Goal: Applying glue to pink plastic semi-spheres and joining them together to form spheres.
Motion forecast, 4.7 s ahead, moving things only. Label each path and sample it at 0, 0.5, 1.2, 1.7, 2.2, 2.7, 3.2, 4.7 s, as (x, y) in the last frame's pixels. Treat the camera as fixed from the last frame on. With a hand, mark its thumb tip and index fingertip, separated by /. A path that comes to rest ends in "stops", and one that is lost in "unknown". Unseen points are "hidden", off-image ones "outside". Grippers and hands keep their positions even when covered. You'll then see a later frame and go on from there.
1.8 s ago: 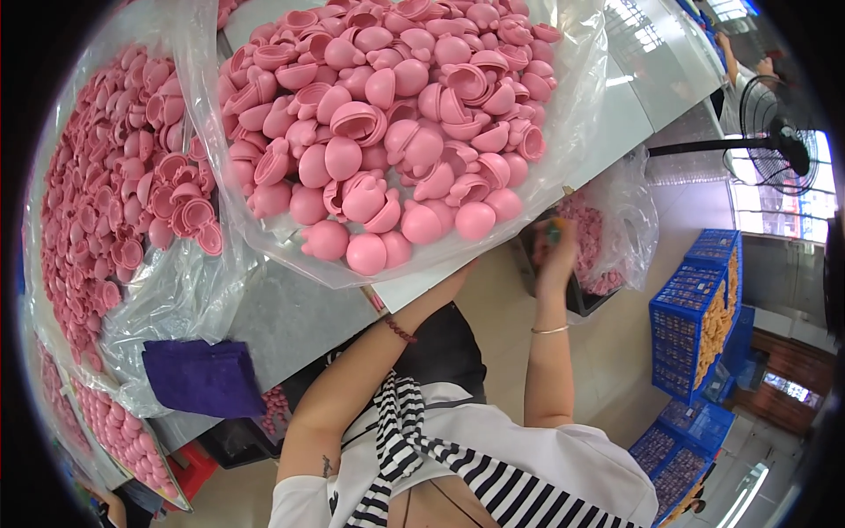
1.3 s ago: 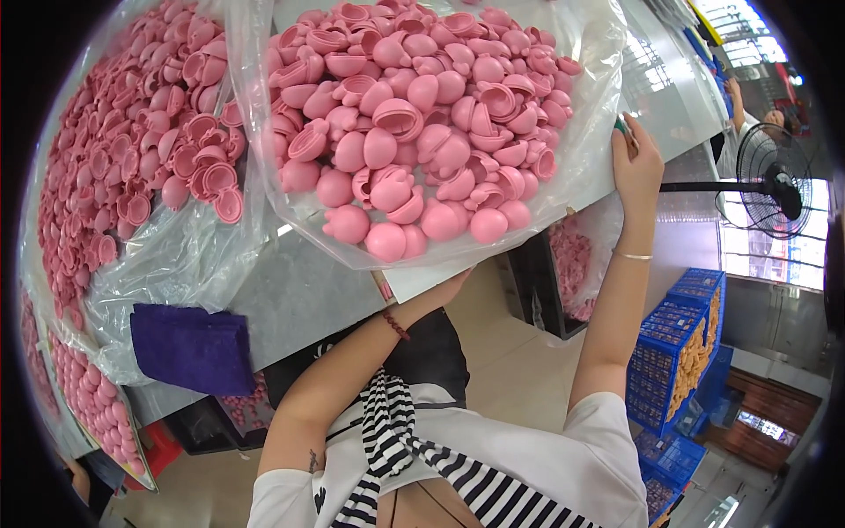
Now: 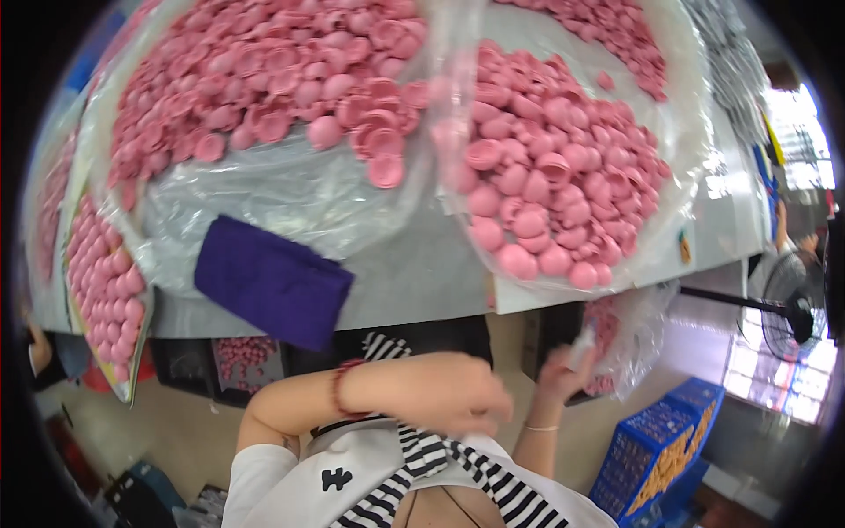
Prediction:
glue bottle with blue needle tip: (581, 347) (670, 349) (529, 326) (470, 342) (487, 335) (494, 334) (688, 257) hidden
pink plastic half-sphere: (385, 170) (384, 170) (390, 313) (403, 327) (408, 331) (403, 332) (367, 360) (368, 327)
left hand: (488, 421)/(495, 410) (375, 178)/(385, 153) (380, 347)/(385, 275) (386, 359)/(389, 294) (397, 364)/(390, 300) (396, 363)/(395, 310) (351, 375)/(343, 329) (361, 366)/(353, 292)
right hand: (593, 352)/(582, 344) (680, 360)/(686, 322) (559, 377)/(518, 299) (512, 416)/(473, 331) (529, 423)/(483, 323) (536, 423)/(487, 320) (678, 262)/(696, 259) (427, 294)/(419, 258)

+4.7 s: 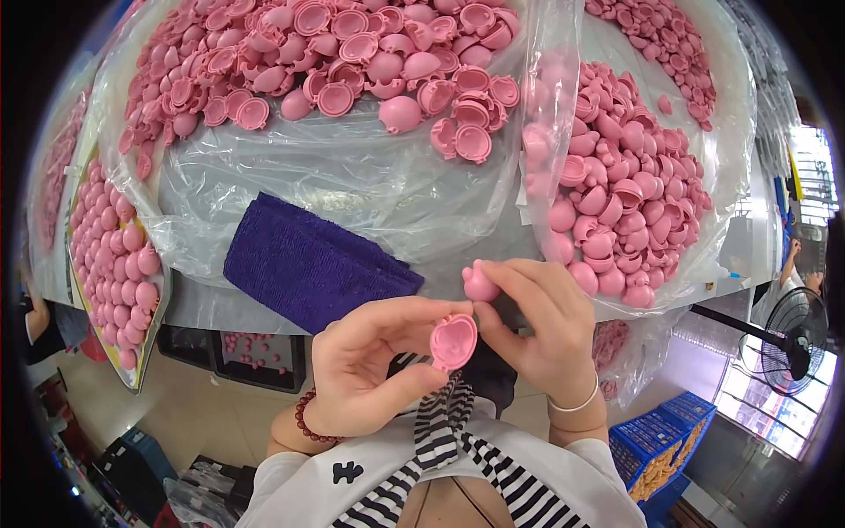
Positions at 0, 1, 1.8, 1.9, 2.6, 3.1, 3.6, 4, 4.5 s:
glue bottle with blue needle tip: hidden (725, 278) (725, 278) (725, 278) (725, 278) (728, 258) (764, 311) (625, 375) (596, 407)
pink plastic half-sphere: (453, 342) (493, 348) (521, 385) (522, 383) hidden hidden hidden hidden hidden
pink plastic half-sphere: (481, 281) (503, 346) (531, 386) (532, 383) hidden hidden hidden hidden hidden
pink plastic half-sphere: (252, 114) (252, 114) (252, 114) (252, 114) (252, 114) (251, 105) (354, 390) (494, 362) (488, 347)
left hand: (445, 383)/(439, 302) (481, 369)/(490, 314) (521, 416)/(530, 336) (521, 414)/(527, 332) (117, 213)/(100, 200) (251, 106)/(251, 98) (347, 405)/(322, 362) (492, 418)/(495, 315) (468, 375)/(480, 311)
right hand: (498, 304)/(503, 270) (496, 356)/(513, 333) (488, 397)/(513, 357) (489, 397)/(513, 354) (735, 270)/(737, 269) (715, 263)/(716, 251) (735, 337)/(737, 287) (624, 443)/(612, 351) (588, 479)/(575, 371)

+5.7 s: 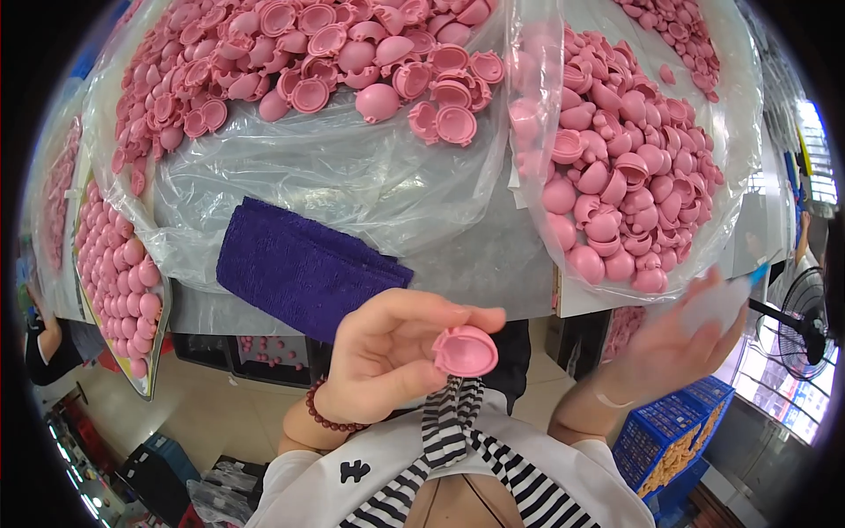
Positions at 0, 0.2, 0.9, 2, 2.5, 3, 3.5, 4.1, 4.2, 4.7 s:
glue bottle with blue needle tip: (714, 305) (748, 266) hidden (749, 244) (749, 244) (749, 244) (749, 244) (742, 243) (749, 263) (723, 300)
pink plastic half-sphere: (465, 352) (477, 358) (505, 381) (458, 336) (473, 332) (472, 351) (427, 375) hidden hidden hidden
pink plastic half-sphere: (667, 74) (667, 74) (669, 77) (486, 335) (488, 329) (488, 349) (439, 377) hidden hidden hidden
left hand: (449, 379)/(461, 303) (449, 380)/(465, 310) (478, 417)/(494, 336) (462, 362)/(451, 312) (479, 367)/(473, 306) (482, 381)/(487, 320) (427, 404)/(427, 344) (309, 155)/(312, 109) (341, 150)/(343, 113) (294, 103)/(301, 86)
right hand: (724, 347)/(741, 296) (747, 265)/(758, 263) (680, 73)/(685, 56) (479, 359)/(488, 311) (488, 347)/(496, 312) (496, 391)/(470, 274) (489, 416)/(512, 341) (734, 248)/(742, 247) (749, 261)/(749, 254) (741, 328)/(733, 269)

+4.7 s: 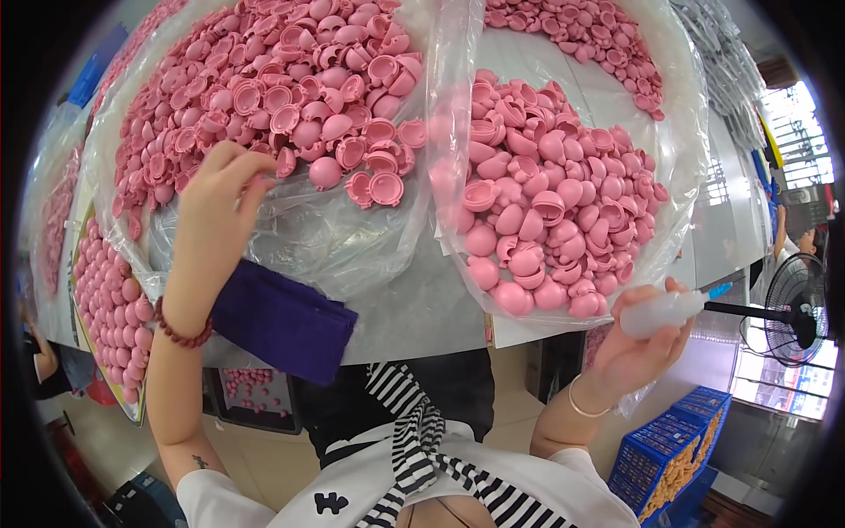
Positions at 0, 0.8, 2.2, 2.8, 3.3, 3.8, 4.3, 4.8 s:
glue bottle with blue needle tip: (660, 312) (477, 349) (457, 394) (474, 384) (535, 393) (701, 254) (685, 252) (685, 252)
pink plastic half-sphere: (264, 164) (416, 367) (411, 358) (413, 365) (406, 358) (411, 370) (415, 380) (425, 375)
left hand: (260, 176)/(265, 162) (404, 386)/(423, 344) (397, 388)/(395, 330) (399, 394)/(398, 337) (396, 387)/(390, 334) (405, 408)/(397, 344) (393, 411)/(404, 341) (422, 404)/(409, 352)
right hand: (683, 335)/(673, 280) (501, 381)/(500, 307) (490, 483)/(478, 376) (508, 474)/(493, 364) (550, 460)/(579, 362) (689, 258)/(703, 255) (578, 260)/(583, 226) (434, 413)/(445, 351)

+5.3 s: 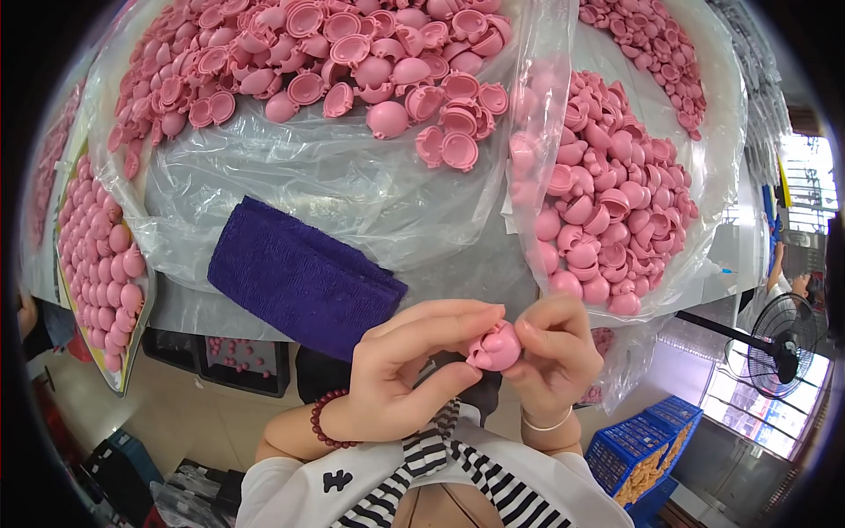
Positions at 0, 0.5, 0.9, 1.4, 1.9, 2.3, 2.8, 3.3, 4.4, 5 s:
glue bottle with blue needle tip: (713, 269) (713, 269) (713, 269) (724, 288) (659, 343) (659, 355) (560, 361) (634, 354) (624, 395) (690, 338)
pink plastic half-sphere: (487, 348) (470, 357) (435, 372) (435, 366) (203, 297) hidden hidden hidden hidden hidden
pink plastic half-sphere: (499, 346) (479, 357) (443, 376) (442, 366) (210, 298) hidden hidden hidden hidden hidden
pink plastic half-sphere: hidden hidden hidden hidden hidden hidden (468, 364) (473, 347) (477, 353) (459, 349)
left hand: (483, 381)/(489, 316) (477, 400)/(477, 331) (425, 409)/(453, 340) (383, 378)/(464, 343) (204, 315)/(185, 277) (137, 152)/(129, 147) (416, 352)/(441, 354) (451, 380)/(466, 320) (455, 387)/(470, 326) (441, 371)/(454, 317)
right hand: (492, 379)/(516, 331) (559, 356)/(575, 356) (718, 311)/(724, 306) (719, 280)/(715, 275) (667, 354)/(664, 302) (660, 358)/(658, 302) (591, 369)/(528, 322) (586, 409)/(604, 307) (584, 488)/(571, 367) (694, 360)/(710, 323)

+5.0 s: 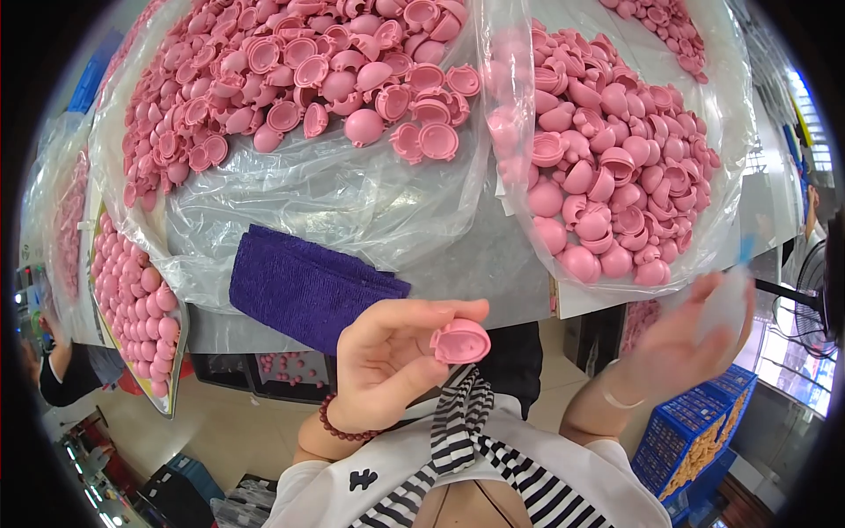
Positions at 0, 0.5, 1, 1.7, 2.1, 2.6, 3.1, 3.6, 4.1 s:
glue bottle with blue needle tip: (723, 308) (741, 221) (744, 222) (744, 222) (744, 222) (744, 222) (744, 222) (744, 222) (752, 296)
pink plastic half-sphere: (461, 343) (466, 363) (462, 366) (488, 364) (499, 356) (486, 355) (481, 382) hidden hidden
pink plastic half-sphere: hidden hidden hidden (506, 364) (510, 351) (497, 351) (492, 380) hidden hidden
left hand: (448, 368)/(450, 311) (455, 406)/(458, 328) (462, 405)/(453, 342) (485, 386)/(491, 329) (498, 394)/(496, 330) (494, 387)/(490, 324) (489, 420)/(497, 355) (121, 265)/(111, 251) (227, 190)/(222, 175)
right hand: (732, 332)/(748, 287) (743, 238)/(761, 238) (618, 283)/(634, 245) (503, 376)/(502, 339) (502, 360)/(509, 340) (500, 363)/(505, 358) (499, 421)/(473, 321) (749, 240)/(762, 245) (756, 286)/(749, 262)

